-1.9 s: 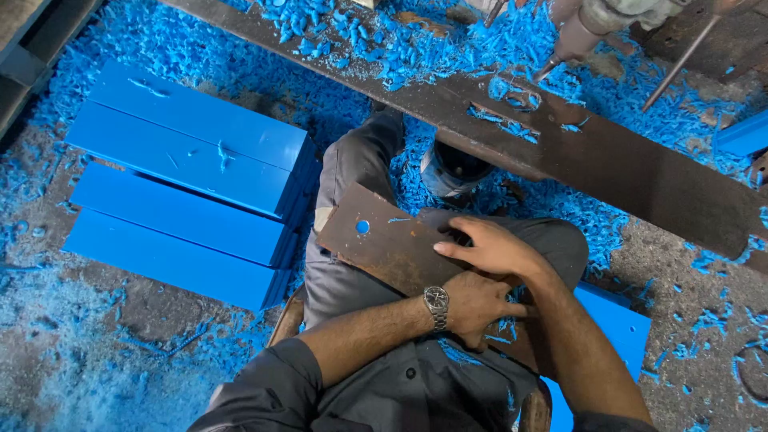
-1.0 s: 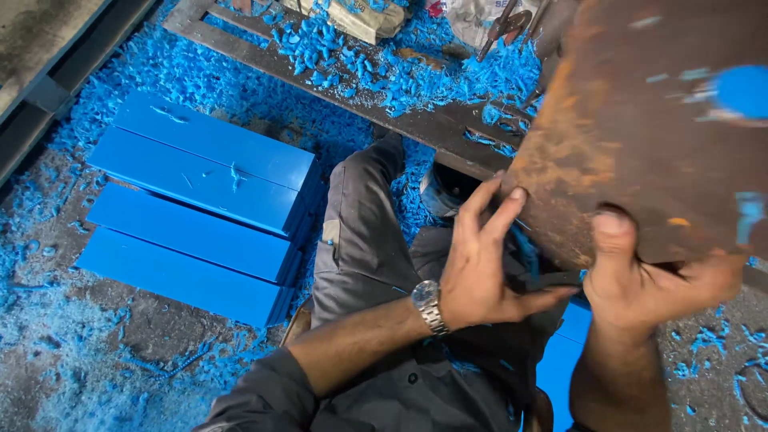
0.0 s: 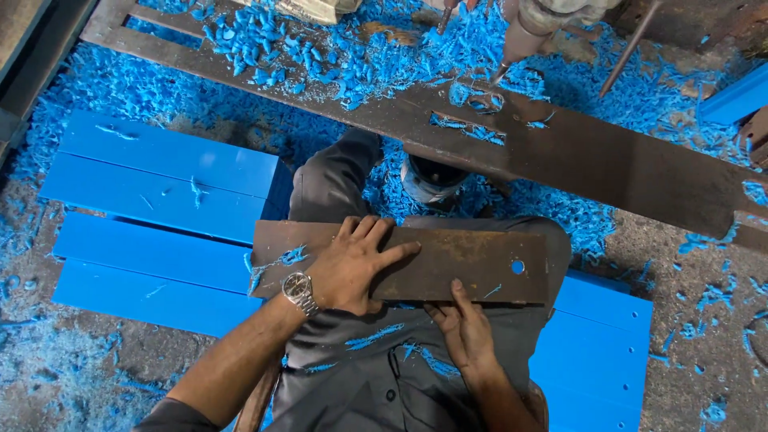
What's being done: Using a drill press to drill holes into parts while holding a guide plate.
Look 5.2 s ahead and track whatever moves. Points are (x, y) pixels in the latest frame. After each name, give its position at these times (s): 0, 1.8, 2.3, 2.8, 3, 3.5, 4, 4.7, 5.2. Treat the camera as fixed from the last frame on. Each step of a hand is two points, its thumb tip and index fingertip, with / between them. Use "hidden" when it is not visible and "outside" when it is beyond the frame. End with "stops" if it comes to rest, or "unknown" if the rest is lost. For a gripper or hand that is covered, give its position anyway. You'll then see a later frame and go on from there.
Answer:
rusty metal guide plate: (400, 263) (382, 158) (385, 152) stops
drill press feed handle: (630, 50) (721, 42) (654, 61) (654, 65) (646, 60) (638, 72) (628, 70) (623, 73) (620, 70)
left hand: (378, 309)/(419, 246) (448, 164)/(438, 102) (456, 154)/(450, 90) stops
right hand: (459, 282)/(445, 273) outside/(752, 115) (635, 132)/(625, 125) (629, 134)/(615, 134) (616, 131)/(603, 133) (596, 141)/(586, 152) (582, 133)/(583, 149) (569, 131)/(579, 142) (567, 122)/(582, 127)

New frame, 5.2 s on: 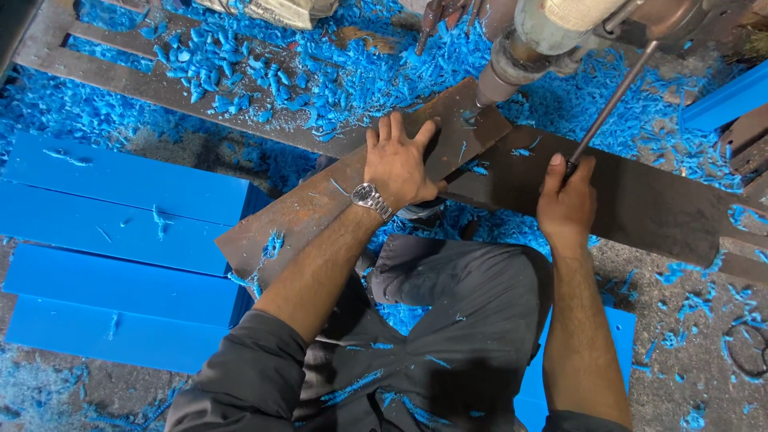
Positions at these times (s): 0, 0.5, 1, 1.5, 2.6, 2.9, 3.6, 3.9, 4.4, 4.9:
drill press feed handle: (613, 103) (614, 94) (606, 84) (608, 63) (664, 66) (662, 69) (658, 53) (653, 65) (648, 58) (645, 59)
left hand: (442, 188)/(436, 119) (439, 186)/(434, 118) (443, 188)/(436, 116) (443, 182)/(435, 111) (439, 176)/(434, 101) (440, 180)/(432, 111) (438, 186)/(428, 117) stops
right hand: (556, 158)/(571, 159) (555, 138)/(574, 139) (556, 116)/(579, 118) (559, 87)/(587, 87) (566, 34)/(588, 6) (664, 70)/(642, 78) (626, 75)/(624, 114) (627, 91)/(627, 119) (625, 83)/(616, 113) (622, 78)/(610, 98)

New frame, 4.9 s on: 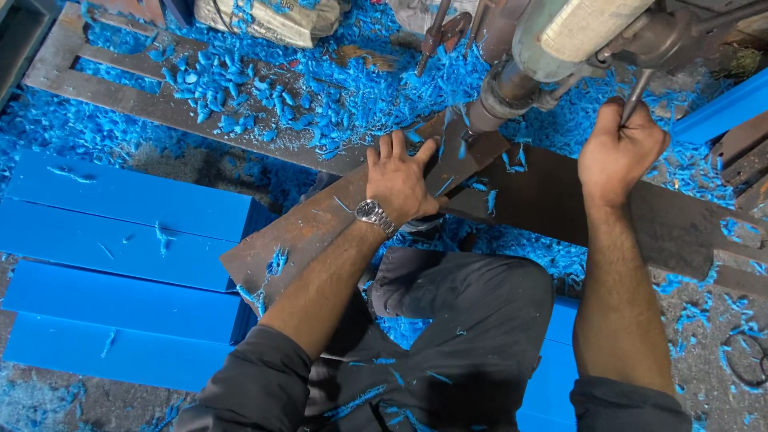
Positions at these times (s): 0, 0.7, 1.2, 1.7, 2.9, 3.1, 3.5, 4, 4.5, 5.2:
rusty metal guide plate: (364, 208) (361, 204) (365, 207) (364, 204) (381, 389) (376, 394) (373, 378) (373, 383) (377, 407) (389, 308)
drill press feed handle: (638, 91) (629, 85) (653, 69) (673, 54) (582, 192) (582, 192) (582, 192) hidden hidden hidden
left hand: (443, 206)/(433, 141) (441, 204)/(432, 140) (443, 206)/(429, 146) (440, 208)/(429, 145) outside/(481, 398) outside/(483, 401) (439, 393)/(449, 349) (236, 365)/(214, 344) (228, 394)/(209, 377) (241, 292)/(226, 274)
right hand: (616, 105)/(606, 123) (616, 89)/(604, 110) unknown

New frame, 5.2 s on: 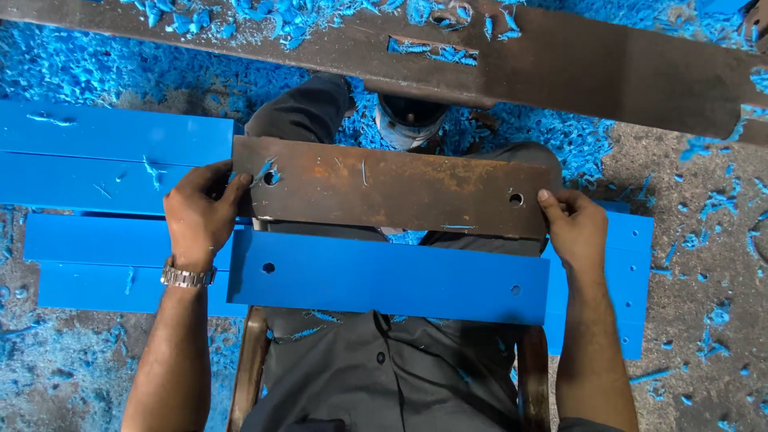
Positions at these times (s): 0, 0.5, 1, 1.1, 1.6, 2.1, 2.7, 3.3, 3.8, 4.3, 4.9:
rusty metal guide plate: (391, 188) (409, 190) (455, 201) (451, 200) (483, 203) (490, 187) (488, 183) (482, 181) (493, 188) (482, 193) (442, 216)
blue plastic plate: (389, 278) (399, 281) (467, 316) (509, 331) (553, 326) (515, 272) (509, 262) (511, 261) (508, 254) (494, 250) (537, 307)
left hand: (244, 179)/(228, 166) (325, 190)/(311, 159) (420, 193)/(428, 159) (424, 196)/(431, 162) (492, 244)/(506, 208) (494, 240)/(509, 202) (493, 240)/(510, 203) (487, 240)/(507, 202) (485, 239)/(501, 206) (476, 239)/(491, 207) (427, 258)/(433, 229)
right hand: (541, 195)/(550, 201) (410, 317)/(419, 239) (491, 359)/(514, 279) (535, 382)/(569, 303) (530, 332)/(566, 324) (499, 281)/(552, 279) (491, 270)/(540, 269) (489, 281)/(537, 279) (541, 295)/(551, 305) (499, 323)/(489, 331) (609, 296)/(610, 297)

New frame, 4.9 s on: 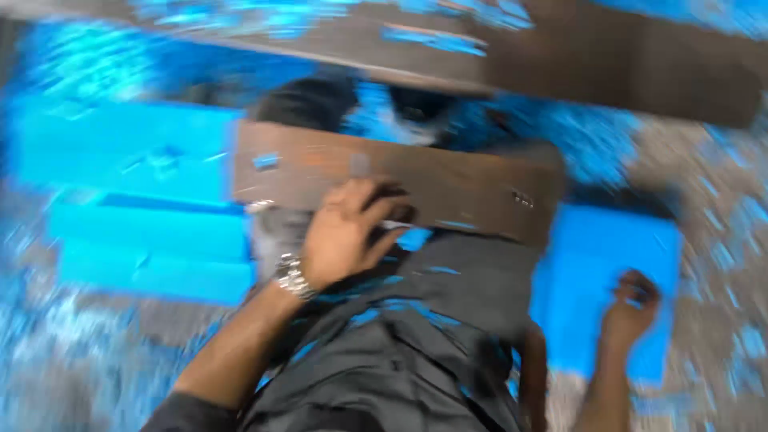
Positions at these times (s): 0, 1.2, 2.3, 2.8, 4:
rusty metal guide plate: (394, 182) (346, 144) (362, 127) (325, 105) (419, 125)
blue plastic plate: (154, 271) (179, 264) (138, 295) (318, 187) (420, 206)
left hand: (400, 230)/(405, 201) (223, 241)/(179, 270) (190, 313)/(132, 296) (305, 265)/(285, 177) (280, 135)/(253, 104)
right hand: (620, 278)/(621, 279) (363, 123)/(369, 102) (375, 150)/(378, 77) (614, 77)/(621, 72) (577, 142)/(601, 137)

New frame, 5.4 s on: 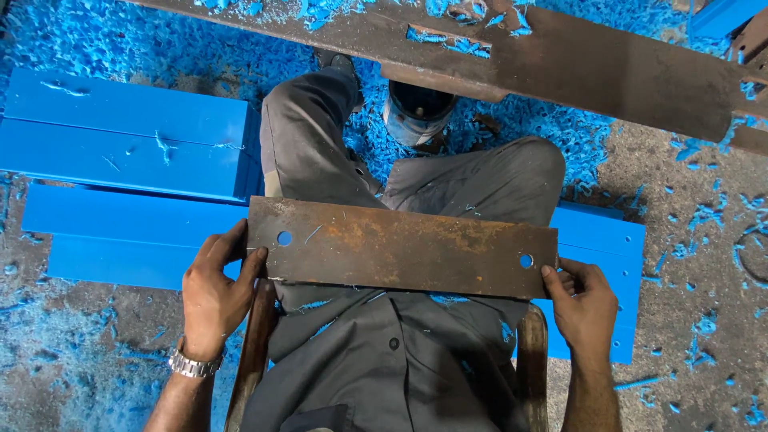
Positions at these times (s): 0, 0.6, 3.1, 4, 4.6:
rusty metal guide plate: (402, 248) (397, 244) (356, 69) (361, 66) (363, 66)
left hand: (260, 251)/(244, 220) (406, 294)/(438, 230) (427, 82)/(414, 4) (442, 74)/outside (443, 73)/outside
right hand: (546, 269)/(562, 262) (544, 275)/(546, 279) outside (588, 31)/(597, 35) (572, 33)/(587, 44)

